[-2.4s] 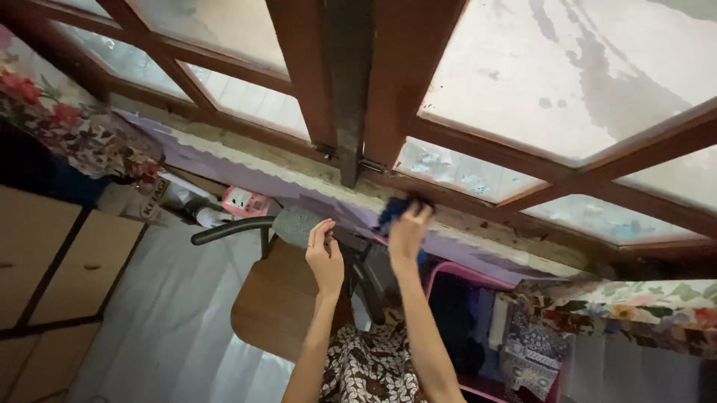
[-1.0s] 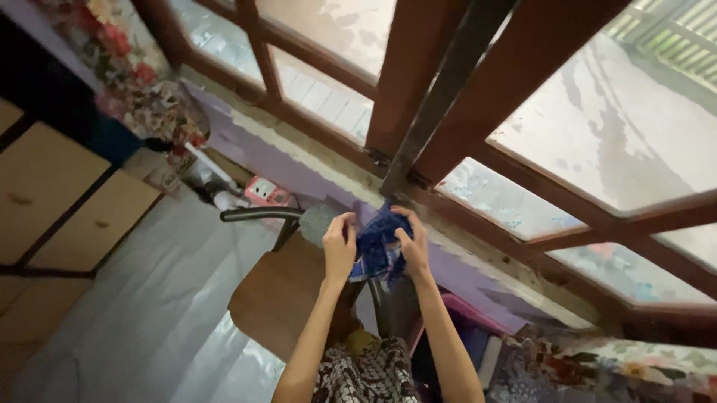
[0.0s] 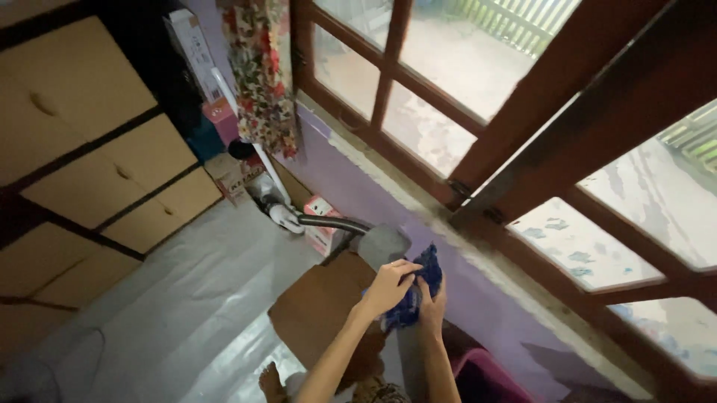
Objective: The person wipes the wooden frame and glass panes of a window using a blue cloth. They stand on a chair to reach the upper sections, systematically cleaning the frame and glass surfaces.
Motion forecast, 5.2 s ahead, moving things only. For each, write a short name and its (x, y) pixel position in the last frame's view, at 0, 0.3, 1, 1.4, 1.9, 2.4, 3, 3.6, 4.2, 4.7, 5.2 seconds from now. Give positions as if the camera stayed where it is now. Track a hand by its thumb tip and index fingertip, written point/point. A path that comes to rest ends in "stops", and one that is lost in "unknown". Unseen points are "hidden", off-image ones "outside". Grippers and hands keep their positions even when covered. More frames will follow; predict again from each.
blue cloth: (417, 287) (348, 296) (322, 273) (302, 218) (285, 143) (289, 123) (313, 119) (323, 79) (333, 61) (343, 80) (352, 88)
left hand: (411, 273)/(421, 266) (322, 273)/(332, 268) (271, 235)/(280, 232) (260, 178)/(267, 177) (277, 120)/(284, 121) (309, 120)/(315, 115) (311, 117)/(312, 109) (300, 84)/(303, 71) (295, 72)/(301, 62) (301, 59)/(308, 49) (321, 65)/(328, 57)
right hand: (422, 276)/(428, 264) (364, 289)/(383, 278) (342, 259)/(361, 255) (320, 212)/(341, 199) (303, 146)/(320, 135) (304, 128)/(318, 115) (322, 127)/(332, 109) (310, 74)/(308, 68) (318, 62)/(321, 62) (332, 83)/(336, 80) (342, 88)/(342, 88)

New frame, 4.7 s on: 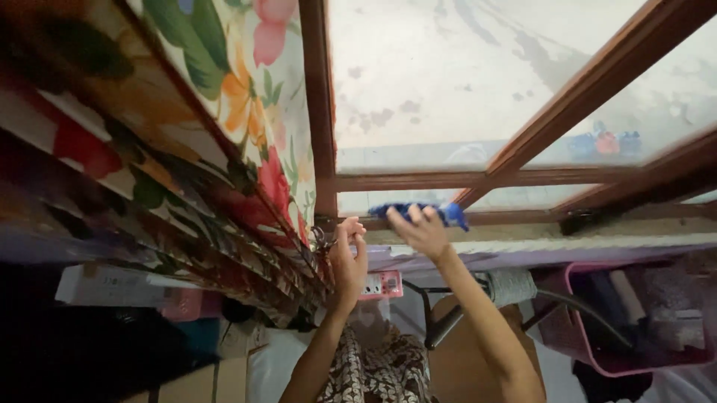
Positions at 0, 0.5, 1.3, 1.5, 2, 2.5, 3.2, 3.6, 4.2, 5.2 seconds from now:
blue cloth: (421, 214) (447, 222) (438, 223) (438, 213) (421, 209) (401, 224) (493, 337) (481, 343) stops
grey checkered cloth: (511, 285) (511, 285) (511, 285) (511, 285) (511, 285) (511, 285) (511, 285) (511, 285) (503, 285) (544, 293)
left hand: (355, 233)/(356, 217) (389, 223)/(393, 209) (404, 227)/(408, 212) (391, 228)/(396, 213) (357, 228)/(361, 213) (344, 234)/(348, 223) (505, 315)/(512, 312) (514, 317)/(518, 313) (494, 269)/(479, 266) (528, 256)/(513, 258)
right hand: (396, 220)/(393, 212) (423, 222)/(417, 219) (451, 226)/(454, 202) (446, 212)/(467, 186) (422, 213)/(443, 196) (390, 218)/(387, 213) (519, 333)/(542, 328) (501, 334)/(518, 324) (506, 295)/(511, 296) (574, 287)/(581, 300)

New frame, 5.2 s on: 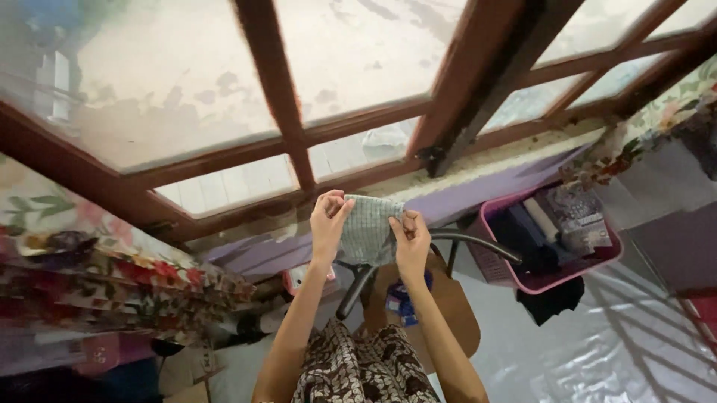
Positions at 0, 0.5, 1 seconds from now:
grey checkered cloth: (369, 229) (297, 223) (295, 209)
left hand: (351, 201)/(342, 207) (307, 210)/(295, 218) (284, 197)/(282, 184)
right hand: (394, 217)/(402, 227) (339, 222)/(344, 214) (314, 213)/(356, 187)

